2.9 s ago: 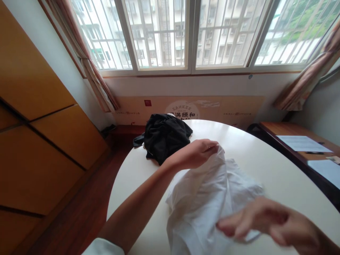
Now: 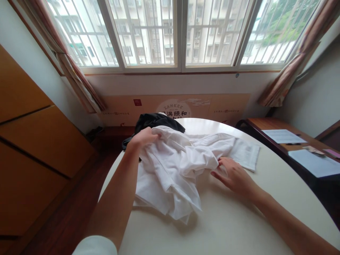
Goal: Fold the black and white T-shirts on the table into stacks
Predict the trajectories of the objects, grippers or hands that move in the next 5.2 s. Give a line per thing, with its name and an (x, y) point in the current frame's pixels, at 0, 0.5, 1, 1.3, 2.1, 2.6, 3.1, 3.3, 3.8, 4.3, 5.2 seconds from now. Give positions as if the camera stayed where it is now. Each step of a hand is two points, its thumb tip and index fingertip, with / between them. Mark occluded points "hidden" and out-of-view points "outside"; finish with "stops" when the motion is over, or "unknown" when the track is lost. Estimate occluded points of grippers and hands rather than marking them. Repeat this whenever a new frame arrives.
white T-shirt: (178, 164) (178, 163) (198, 157) (194, 159) (216, 174) (196, 190) (196, 186) (195, 183) (195, 180) (194, 180) (200, 175)
right hand: (211, 173)/(213, 167) (209, 166)/(202, 161) (263, 146)/(262, 156) (234, 165)/(238, 143) (254, 155)/(250, 154) (248, 155)/(244, 154) unknown

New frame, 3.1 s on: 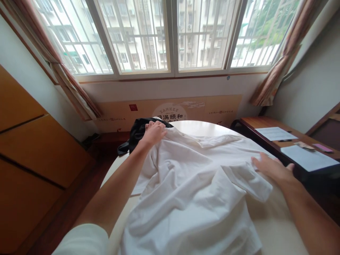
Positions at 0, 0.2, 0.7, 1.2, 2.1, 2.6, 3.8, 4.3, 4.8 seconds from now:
white T-shirt: (191, 188) (191, 184) (191, 182) (189, 181) (196, 176) (193, 173) (193, 183) (198, 186) (197, 183)
left hand: (166, 132)/(165, 129) (170, 122)/(170, 124) (161, 132)/(157, 131) (140, 117)/(138, 117) (204, 138)/(202, 131) (202, 132)/(200, 125) unknown

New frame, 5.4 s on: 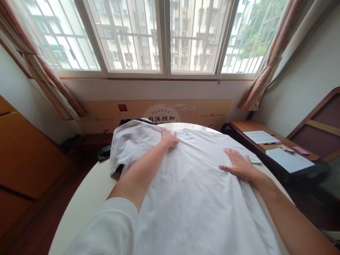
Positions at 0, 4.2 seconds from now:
white T-shirt: (194, 186) (179, 197)
left hand: (177, 138)/(174, 132) outside/(130, 232)
right hand: (220, 164)/(224, 150) (230, 252)/outside

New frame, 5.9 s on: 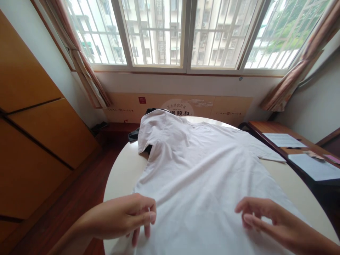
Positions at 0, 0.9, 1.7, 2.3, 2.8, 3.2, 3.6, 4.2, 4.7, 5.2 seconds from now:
white T-shirt: (199, 181) (197, 170) (194, 167) (198, 166) (199, 168) (204, 172) (200, 178) (198, 181) (196, 177) (193, 169)
left hand: (161, 215)/(149, 228) (158, 113)/(155, 112) (172, 106)/(171, 104) (204, 127)/(195, 121) (204, 124)/(204, 119) (202, 157)/(203, 147) (194, 158)/(187, 142) (190, 158)/(186, 144) (160, 111)/(156, 105) (174, 115)/(173, 114)
right hand: (245, 217)/(237, 214) (219, 167)/(218, 155) (218, 166)/(217, 154) (218, 165)/(217, 153) (216, 162)/(217, 150) (217, 162)/(217, 150) (217, 163)/(217, 151) (216, 160)/(215, 149) stops

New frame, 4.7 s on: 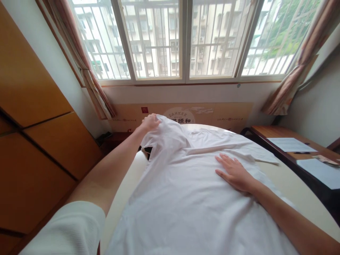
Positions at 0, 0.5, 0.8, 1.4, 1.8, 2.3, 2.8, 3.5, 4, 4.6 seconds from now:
white T-shirt: (197, 186) (194, 177) (194, 172) (202, 173) (207, 175) (208, 174) (208, 182) (206, 180) (206, 178) (206, 175)
left hand: (160, 120)/(156, 115) (174, 123)/(173, 123) (172, 113)/(171, 111) (206, 135)/(203, 131) (210, 137)/(208, 138) (202, 190)/(208, 176) (196, 185)/(197, 167) (198, 190)/(197, 169) (202, 209)/(201, 174) (205, 215)/(204, 176)
right hand: (217, 170)/(215, 158) (216, 169)/(214, 157) (220, 169)/(219, 155) (224, 167)/(226, 154) (228, 165)/(231, 153) (228, 167)/(231, 154) (230, 168)/(232, 156) (223, 160)/(224, 147) (216, 158)/(216, 150) (191, 143)/(191, 137)

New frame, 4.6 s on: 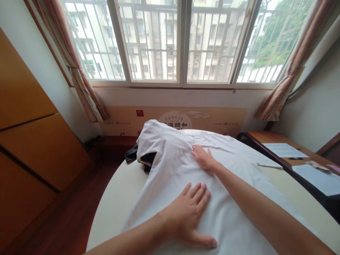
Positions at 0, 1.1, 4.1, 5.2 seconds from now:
white T-shirt: (212, 190) (193, 178) (204, 176) (214, 200)
left hand: (220, 249)/(212, 193) (209, 231)/(211, 193) unknown
right hand: (192, 152)/(192, 145) (184, 139)/(184, 136) (204, 129)/(206, 134) unknown

